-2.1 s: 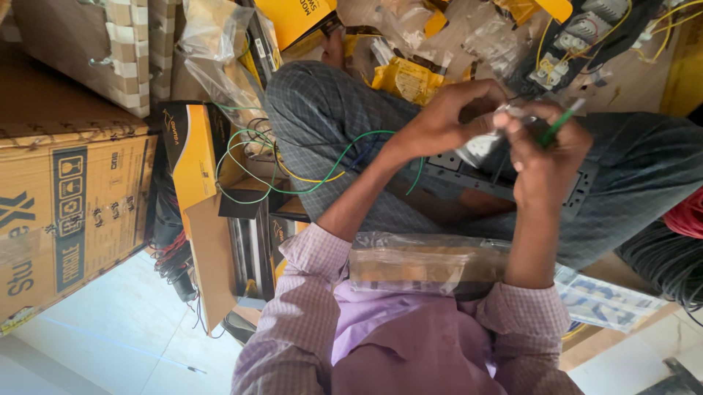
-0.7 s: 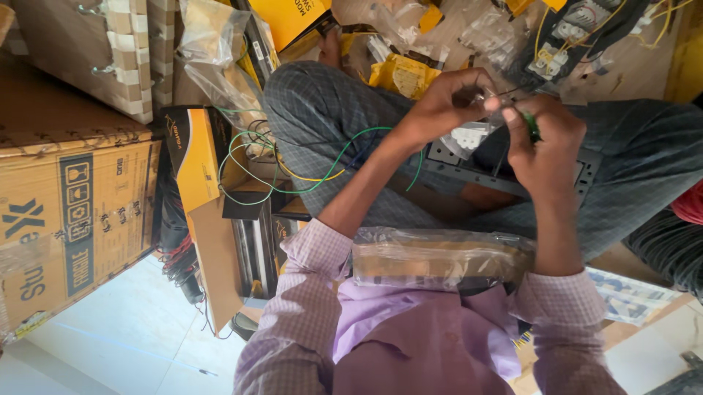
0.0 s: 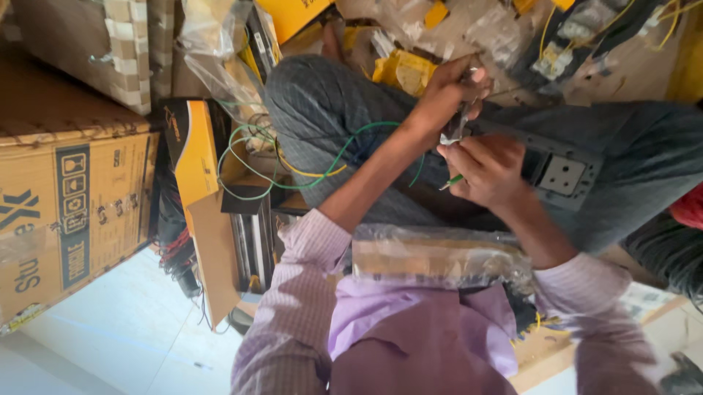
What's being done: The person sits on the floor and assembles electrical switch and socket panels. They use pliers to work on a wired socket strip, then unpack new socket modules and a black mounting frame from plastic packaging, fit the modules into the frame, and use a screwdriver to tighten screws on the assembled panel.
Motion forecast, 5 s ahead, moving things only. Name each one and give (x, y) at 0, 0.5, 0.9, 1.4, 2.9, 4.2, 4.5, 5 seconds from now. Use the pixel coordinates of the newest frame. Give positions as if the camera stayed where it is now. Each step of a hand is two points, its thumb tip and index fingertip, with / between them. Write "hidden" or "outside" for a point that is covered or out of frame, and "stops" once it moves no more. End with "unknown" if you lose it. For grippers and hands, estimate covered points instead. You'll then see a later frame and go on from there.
green screwdriver: (454, 181) (480, 165) (526, 131) (596, 181) (561, 203) (532, 189) (533, 186) (562, 199)
dark grey mounting frame with sockets: (518, 161) (518, 161) (518, 161) (518, 161) (527, 162) (530, 159) stops
grey and white switch module: (455, 127) (455, 123) (497, 126) (540, 173) (534, 185) (526, 167) (529, 162) (525, 161)
small clear plastic wrapper: (467, 99) (451, 81) (463, 92) hidden hidden hidden hidden hidden
left hand: (477, 82)/(479, 82) (446, 47)/(454, 54) (462, 61)/(469, 64) (466, 77)/(454, 35) (542, 180)/(551, 171) (527, 161)/(529, 135) (536, 160)/(532, 136) (534, 154)/(529, 130)
right hand: (450, 167)/(454, 151) (460, 139)/(478, 132) (509, 119)/(514, 125) (549, 167)/(576, 167) (515, 192)/(541, 183) (524, 170)/(539, 165) (520, 172)/(536, 166) (530, 177)/(534, 187)

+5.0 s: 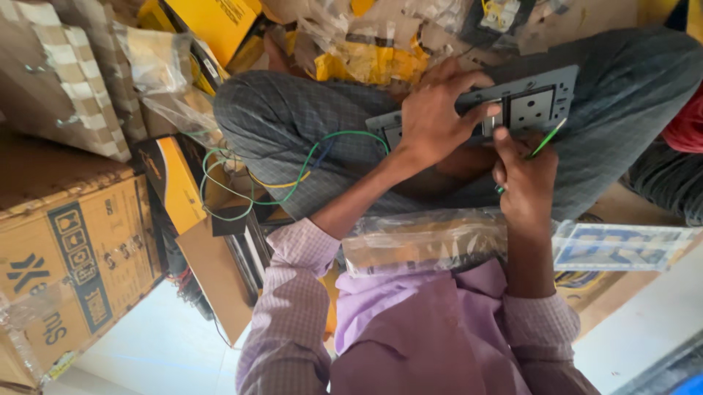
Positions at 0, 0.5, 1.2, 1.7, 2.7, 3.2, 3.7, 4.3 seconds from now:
green screwdriver: (540, 146) (535, 141) (534, 144) (532, 146) (529, 146) (532, 146) (530, 147) (506, 136)
left hand: (497, 107)/(486, 84) (496, 101)/(476, 77) (498, 108)/(478, 84) (496, 116)/(482, 83) (494, 122)/(503, 86) (488, 125)/(494, 82) (485, 121)/(491, 88) (486, 117)/(483, 85)
right hand: (502, 131)/(510, 140) (494, 126)/(510, 119) (494, 125)/(513, 118) (497, 128)/(513, 119) (500, 130)/(509, 127) (497, 132)/(507, 127) (491, 136)/(508, 138) (485, 127)/(509, 121)

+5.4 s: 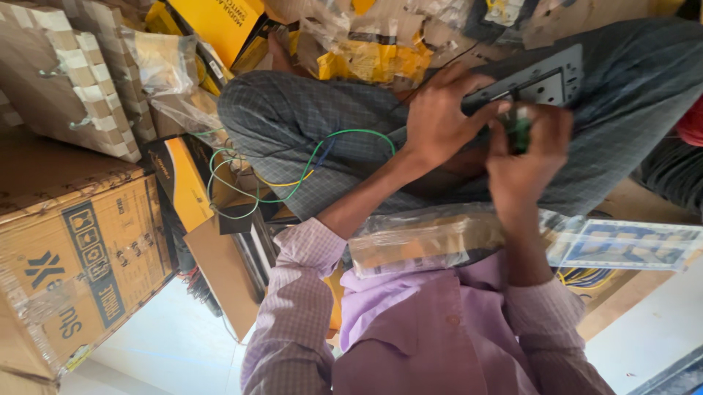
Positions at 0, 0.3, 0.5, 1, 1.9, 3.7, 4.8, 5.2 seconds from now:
green screwdriver: (516, 129) (550, 133) (543, 127) (536, 134) (606, 123) (557, 124) (513, 125) (426, 78)
dark grey mounting frame with sockets: (487, 101) (489, 107) (487, 105) (487, 102) (471, 106) stops
grey and white switch module: (504, 106) (504, 110) (501, 108) (504, 107) (499, 92) stops
yellow and clear plastic packet: hidden hidden hidden hidden (390, 57) (390, 57) (384, 52) (424, 54)
left hand: (505, 106)/(489, 83) (504, 106)/(489, 85) (503, 105)/(486, 82) (489, 105)/(490, 74) (351, 44)/(342, 14) (357, 15)/outside (364, 127)/(371, 106) (403, 140)/(414, 124)
right hand: (498, 123)/(523, 116) (516, 124)/(521, 131) (506, 119)/(513, 125) (506, 134)/(509, 140) (576, 130)/(587, 119) (540, 131)/(546, 118) (468, 118)/(470, 109) (425, 85)/(438, 53)

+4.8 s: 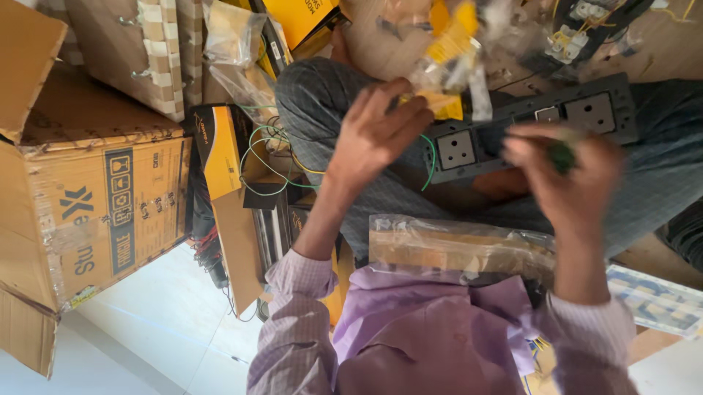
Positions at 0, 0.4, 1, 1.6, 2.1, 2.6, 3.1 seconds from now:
green screwdriver: (561, 156) (482, 96) (633, 138) (614, 107) (550, 128) (494, 171) (564, 158)
grey and white switch module: hidden hidden (531, 111) (498, 107) (498, 114) (477, 127) (473, 114)
small clear plastic wrapper: hidden hidden (566, 110) (534, 102) (511, 111) (481, 139) (501, 129)
yellow and clear plastic packet: (448, 64) (481, 74) (429, 48) stops
left hand: (414, 130)/(426, 111) (444, 152)/(458, 139) (484, 101)/(501, 63) (513, 120)/(523, 92) (503, 110)/(511, 100) (499, 77)/(495, 102) (479, 63)/(486, 81)
right hand: (517, 141)/(520, 133) (479, 103)/(500, 74) (558, 119)/(585, 115) (553, 108)/(561, 108) (523, 117)/(527, 113) (475, 154)/(480, 145) (533, 134)/(534, 129)

